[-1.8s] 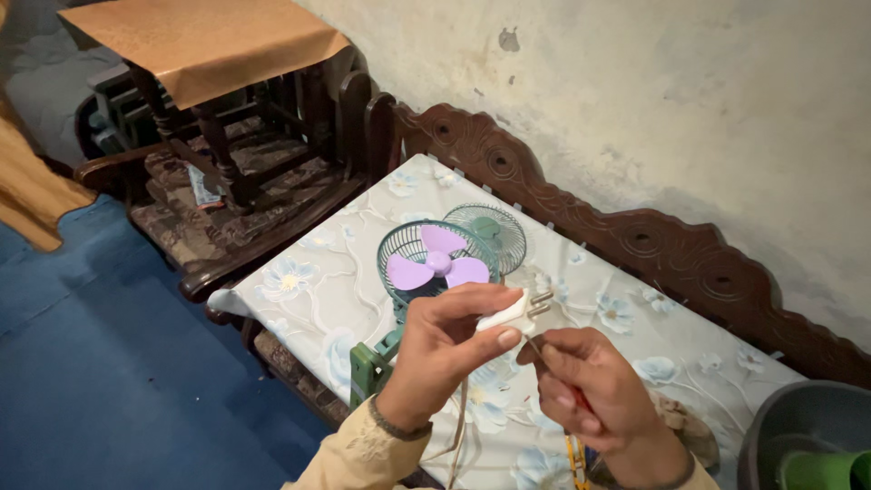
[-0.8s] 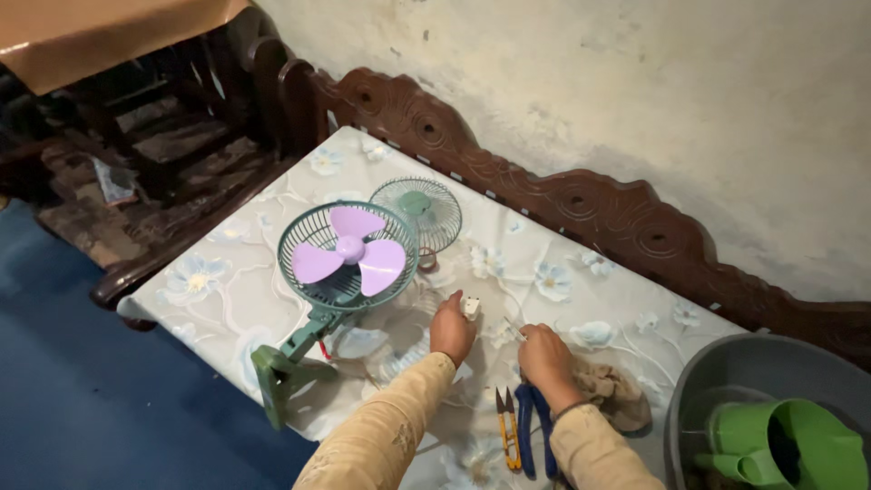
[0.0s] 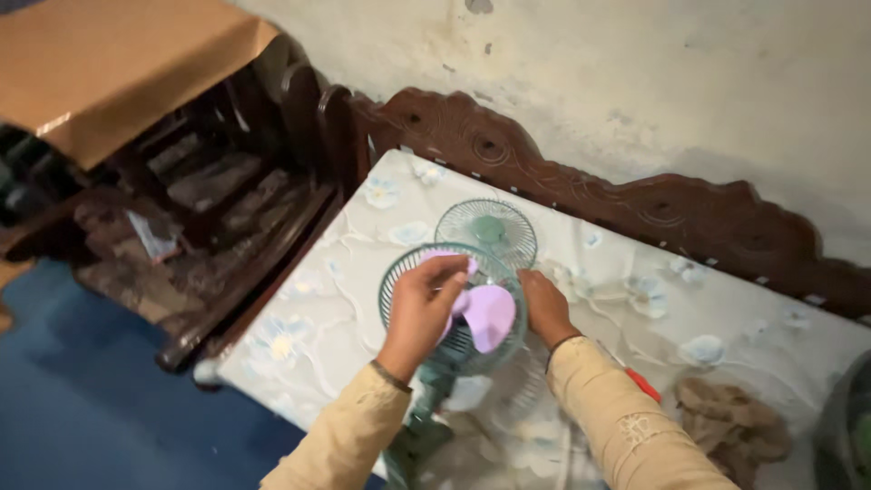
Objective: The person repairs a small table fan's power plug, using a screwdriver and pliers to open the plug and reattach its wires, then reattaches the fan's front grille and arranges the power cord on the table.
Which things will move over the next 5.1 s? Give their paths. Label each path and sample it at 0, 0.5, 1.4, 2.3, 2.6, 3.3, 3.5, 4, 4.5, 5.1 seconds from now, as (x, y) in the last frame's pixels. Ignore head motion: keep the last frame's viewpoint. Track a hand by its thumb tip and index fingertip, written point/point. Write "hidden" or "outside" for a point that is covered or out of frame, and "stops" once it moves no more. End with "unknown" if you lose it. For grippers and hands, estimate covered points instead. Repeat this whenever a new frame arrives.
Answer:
green table fan with purple blades: (453, 310) (457, 317) (454, 319) (454, 319) (454, 319) (467, 323) (471, 325) (473, 329) (480, 330) (479, 333)
green front fan grille: (487, 233) (487, 233) (485, 233) (521, 259) (581, 243) (458, 295) (463, 296) (463, 299) stops
left hand: (462, 277)/(465, 263) (415, 255)/(420, 246) (389, 258)/(393, 233) (359, 270)/(361, 258) (366, 269)/(368, 249) (424, 281)/(420, 258) (431, 281)/(426, 258) (432, 295)/(431, 271) (425, 342)/(435, 267) (421, 347)/(423, 272)
right hand: (513, 281)/(510, 264) (503, 308)/(507, 302) (491, 270)/(521, 221) (537, 301)/(560, 263) (611, 295)/(630, 274) (482, 363)/(537, 342) (488, 367)/(540, 349) (481, 379)/(539, 350) (481, 409)/(549, 321) (493, 408)/(545, 325)

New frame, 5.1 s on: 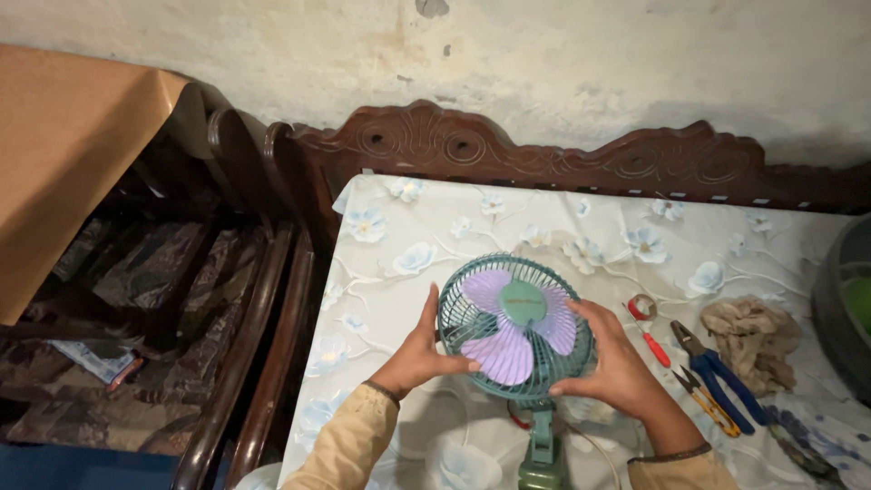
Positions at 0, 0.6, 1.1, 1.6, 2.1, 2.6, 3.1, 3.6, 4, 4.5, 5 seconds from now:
green table fan with purple blades: (514, 331) (514, 334) (511, 340) (511, 343) (507, 335) (504, 327) (515, 330) (513, 337) (517, 323) (529, 319) (530, 318)
green front fan grille: (520, 309) (519, 312) (517, 317) (517, 322) (513, 311) (509, 304) (519, 306) (519, 315) (525, 300) (542, 289) (537, 289)
left hand: (471, 367)/(432, 290) (445, 307)/(444, 293) (439, 286)/(464, 294) (438, 295)/(459, 306) (432, 287)/(455, 299) (423, 299)/(459, 311) (436, 306)/(465, 304) (436, 311)/(462, 313) (453, 328)/(466, 308) (475, 312)/(477, 310) (486, 328)/(461, 279)
right hand: (554, 395)/(571, 301) (546, 280)/(542, 244) (473, 278)/(470, 269) (466, 281)/(463, 269) (485, 247)/(485, 238) (560, 327)/(550, 265) (527, 279)/(521, 246) (464, 306)/(460, 255) (516, 400)/(524, 281) (519, 362)/(556, 290) (569, 330)/(600, 275)

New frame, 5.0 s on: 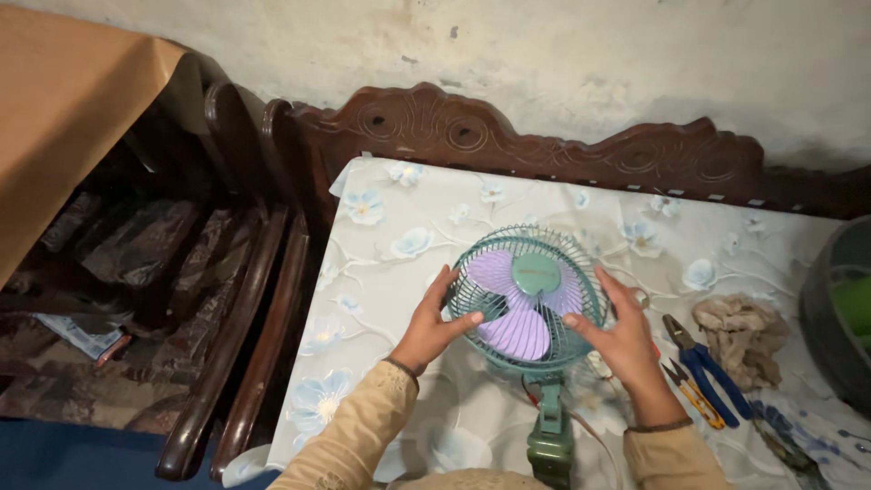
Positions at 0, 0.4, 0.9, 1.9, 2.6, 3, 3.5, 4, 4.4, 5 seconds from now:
green table fan with purple blades: (525, 308) (524, 305) (523, 306) (521, 307) (523, 309) (523, 307) (520, 313) (519, 315) (517, 322) (514, 326)
green front fan grille: (533, 279) (530, 277) (528, 281) (527, 282) (530, 282) (528, 280) (526, 290) (522, 294) (521, 299) (516, 306)
left hand: (480, 316)/(457, 267) (482, 310)/(457, 269) (480, 308)/(453, 271) (478, 307)/(450, 272) (486, 312)/(451, 273) (482, 312)/(450, 278) (483, 311)/(448, 275) (475, 303)/(445, 285) (472, 278)/(442, 262) (482, 271)/(474, 256)
right hand: (563, 321)/(596, 268) (571, 309)/(594, 267) (570, 317)/(591, 276) (564, 322)/(583, 271) (572, 359)/(594, 275) (572, 357)/(592, 276) (568, 357)/(585, 281) (567, 335)/(587, 276) (556, 298)/(576, 275) (544, 301)/(557, 253)

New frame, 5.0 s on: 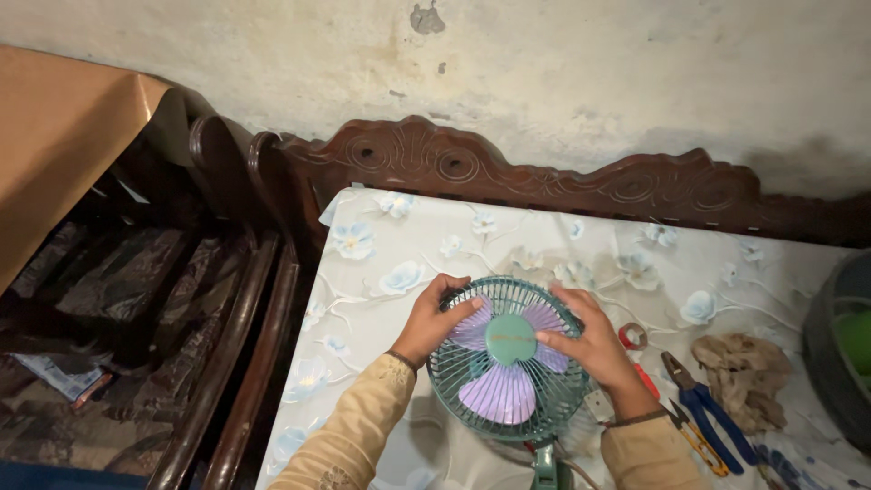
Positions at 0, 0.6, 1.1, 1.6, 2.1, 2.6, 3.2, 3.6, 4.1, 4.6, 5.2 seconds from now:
green table fan with purple blades: (509, 362) (511, 372) (514, 370) (510, 358) (502, 348) (500, 342) (497, 345) (494, 342) (494, 342) (484, 343) (500, 326)
green front fan grille: (510, 342) (512, 353) (516, 348) (512, 333) (508, 326) (501, 320) (496, 325) (496, 320) (496, 320) (488, 322) (510, 312)
left hand: (475, 304)/(467, 287) (485, 313)/(470, 287) (490, 307)/(485, 286) (460, 336)/(424, 303) (460, 351)/(437, 328) (428, 324)/(397, 323) (444, 327)/(430, 317) (418, 335)/(398, 328) (418, 338)/(382, 333) (446, 348)/(441, 346) (461, 343)/(446, 325)
right hand: (540, 336)/(552, 285) (534, 321)/(544, 301) (547, 308)/(545, 293) (567, 367)/(571, 320) (559, 350)/(552, 333) (563, 320)/(591, 282) (467, 334)/(470, 271) (569, 275)/(564, 256) (552, 306)/(558, 279) (549, 322)/(528, 328) (566, 330)/(554, 303)

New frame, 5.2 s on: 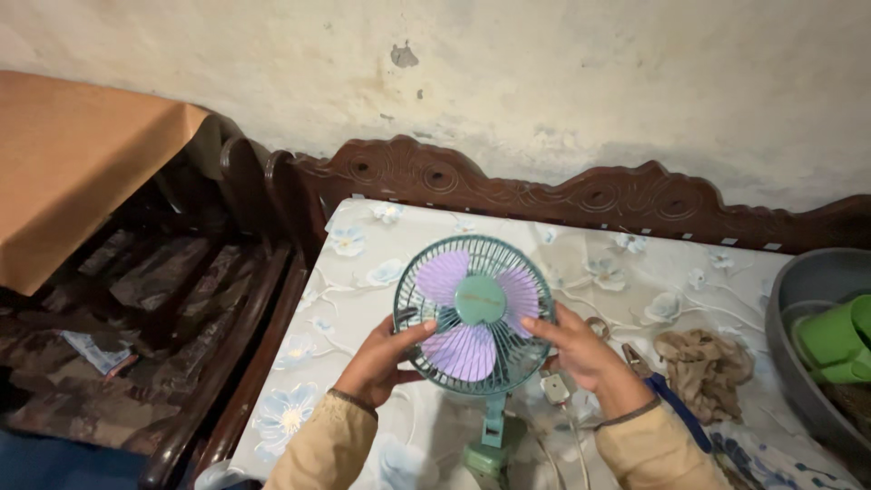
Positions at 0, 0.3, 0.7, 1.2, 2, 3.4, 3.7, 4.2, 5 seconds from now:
green table fan with purple blades: (472, 318) (479, 274) (470, 248) (467, 230) (422, 334) (433, 281) (427, 281) (461, 302) (492, 313)
green front fan grille: (478, 302) (484, 263) (474, 247) (472, 248) (414, 382) (425, 300) (417, 301) (449, 335) (481, 343)
left hand: (429, 324)/(424, 316) (429, 282)/(426, 266) (427, 259)/(422, 234) (428, 267)/(413, 213) (357, 381)/(373, 315) (389, 284)/(391, 252) (380, 286)/(386, 251) (418, 286)/(428, 257) (444, 301)/(455, 266)
right hand: (529, 320)/(526, 302) (536, 290)/(528, 268) (526, 256)/(514, 246) (513, 249)/(521, 208) (458, 398)/(483, 320) (475, 315)/(494, 269) (485, 317)/(490, 295) (461, 315)/(458, 294) (532, 289)/(496, 277)

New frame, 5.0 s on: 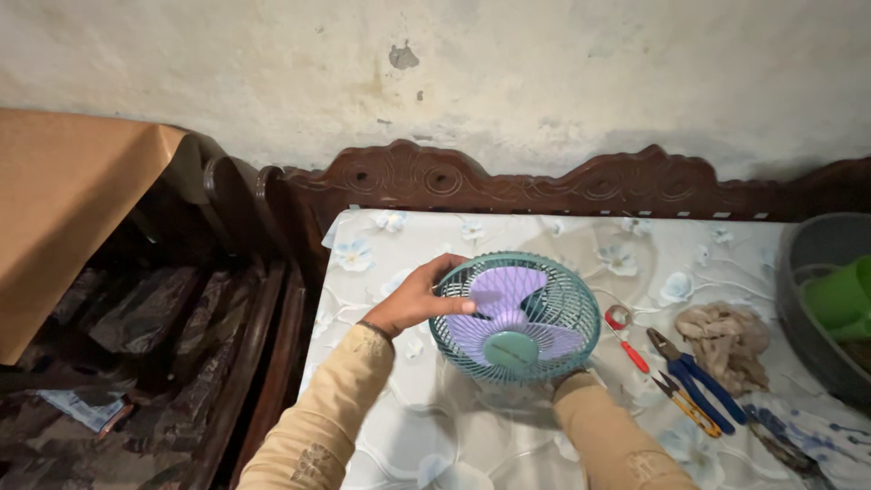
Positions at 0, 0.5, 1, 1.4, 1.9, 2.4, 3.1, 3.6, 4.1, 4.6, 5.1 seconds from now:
green table fan with purple blades: (514, 313) (507, 308) (508, 308) (492, 237) (492, 202) (494, 205) (495, 198) (479, 202) stops
green front fan grille: (510, 346) (505, 339) (504, 337) (494, 253) (494, 218) (496, 219) (499, 210) (481, 217) stops
left hand: (473, 309)/(474, 269) (455, 312)/(453, 274) (456, 348)/(451, 292) (456, 268)/(447, 241) (462, 223)/(450, 192) (457, 222)/(429, 196) (462, 214)/(449, 191) (451, 228)/(433, 211) (458, 210)/(405, 174) (461, 217)/(405, 174) (445, 272)/(410, 246)
right hand: (550, 284)/(511, 275) (597, 277)/(544, 281) (558, 346)/(555, 314) (540, 248)/(540, 233) (532, 209)/(537, 189) (525, 224)/(537, 199) (521, 215)/(538, 171) (500, 218)/(544, 166) (501, 209)/(556, 160) (505, 210)/(559, 163) (543, 234)/(558, 218)

